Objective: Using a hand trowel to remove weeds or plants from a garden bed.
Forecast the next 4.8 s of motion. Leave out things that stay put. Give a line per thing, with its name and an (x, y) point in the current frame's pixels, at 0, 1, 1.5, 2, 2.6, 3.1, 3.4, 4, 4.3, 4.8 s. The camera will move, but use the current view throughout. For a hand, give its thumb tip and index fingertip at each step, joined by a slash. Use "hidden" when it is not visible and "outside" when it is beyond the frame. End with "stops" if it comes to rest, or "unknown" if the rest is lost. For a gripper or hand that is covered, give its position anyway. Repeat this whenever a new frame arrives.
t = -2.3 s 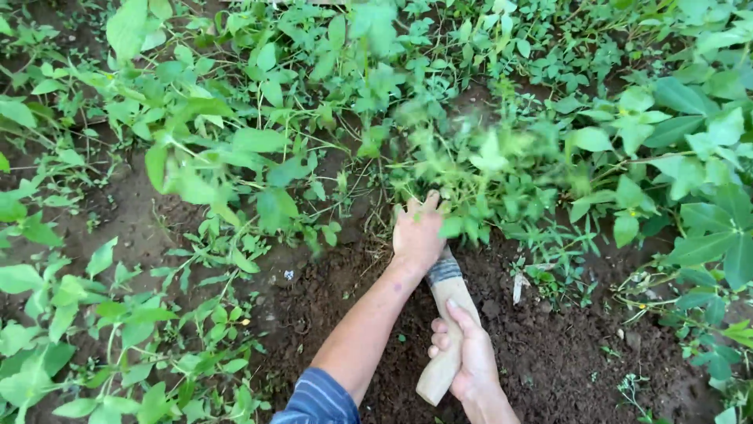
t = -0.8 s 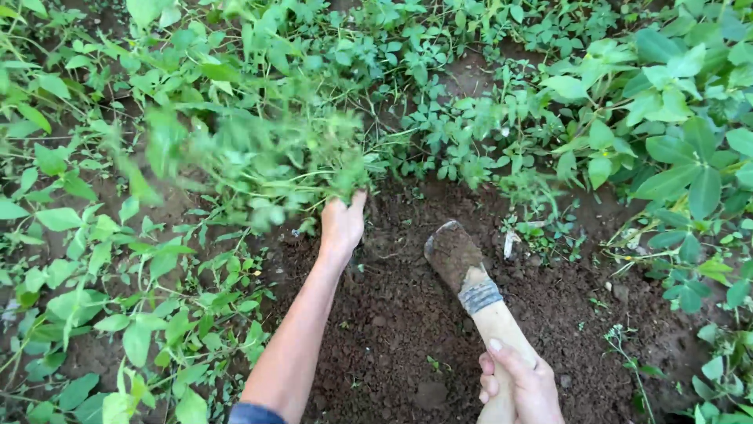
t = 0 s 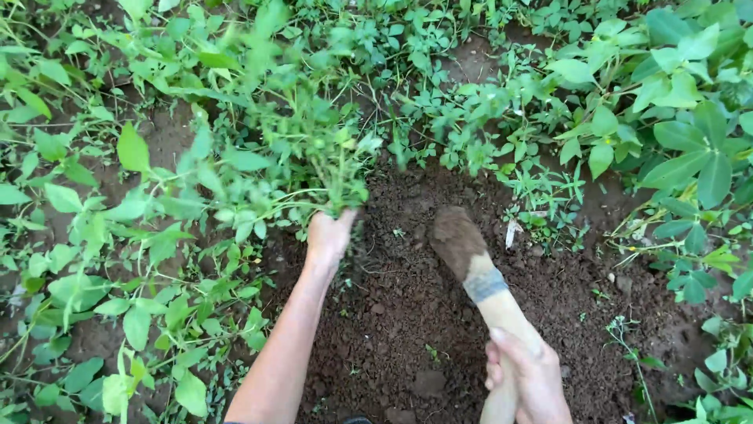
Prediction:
wooden-handled hand trowel: (488, 291) (515, 355) outside outside outside outside outside outside outside outside
large bunch of leafy weeds: (300, 165) (404, 206) (706, 289) outside outside stops
left hand: (356, 208)/(350, 205) (443, 278)/(441, 257) (671, 376)/(674, 350) outside outside outside (740, 317)/(725, 312) outside outside (732, 323)/(749, 328)
right hand: (486, 334)/(486, 325) (511, 407)/(523, 366) outside outside outside outside outside outside outside outside/(751, 423)

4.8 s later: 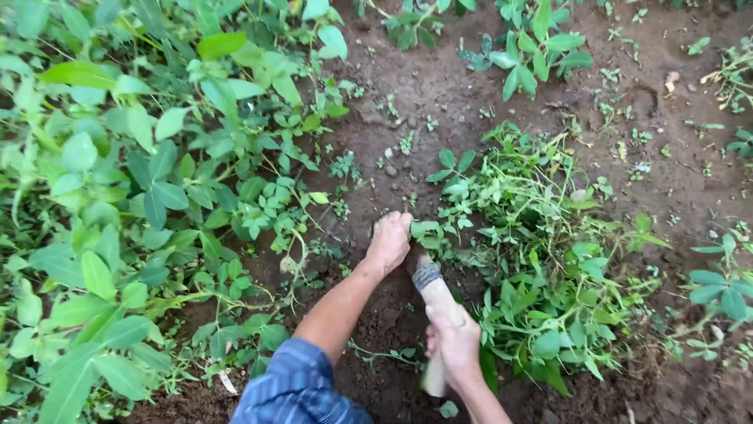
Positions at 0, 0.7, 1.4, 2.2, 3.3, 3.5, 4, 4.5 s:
wooden-handled hand trowel: (433, 289) (536, 320) (468, 314) (445, 256) (507, 270) (470, 319) (446, 314) (424, 326)
small weed sprig: (428, 236) (428, 236) (429, 225) (391, 177) (397, 177) (367, 218) (369, 278) (267, 273)
left hand: (397, 235)/(405, 227) (434, 252)/(425, 218) (414, 232)/(421, 222) (382, 194)/(387, 184) (410, 190)/(408, 182) (381, 238)/(378, 228) (365, 276)/(375, 262) (290, 276)/(251, 266)
right hand: (437, 310)/(435, 307) (544, 355)/(545, 355) (477, 351)/(491, 328) (449, 283)/(460, 268) (505, 306)/(508, 305) (486, 343)/(485, 347) (457, 359)/(460, 327) (441, 361)/(444, 349)

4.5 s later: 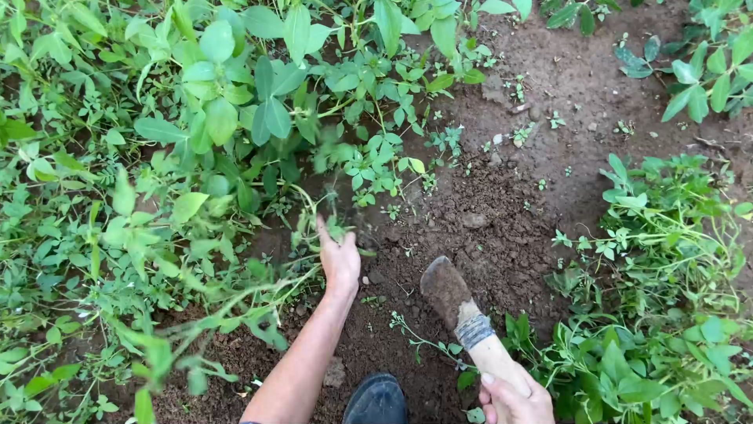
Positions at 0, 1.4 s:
wooden-handled hand trowel: (475, 333) (403, 248)
left hand: (354, 237)/(318, 214) (358, 216)/(366, 193)
right hand: (487, 375)/(489, 363) (406, 267)/(405, 268)

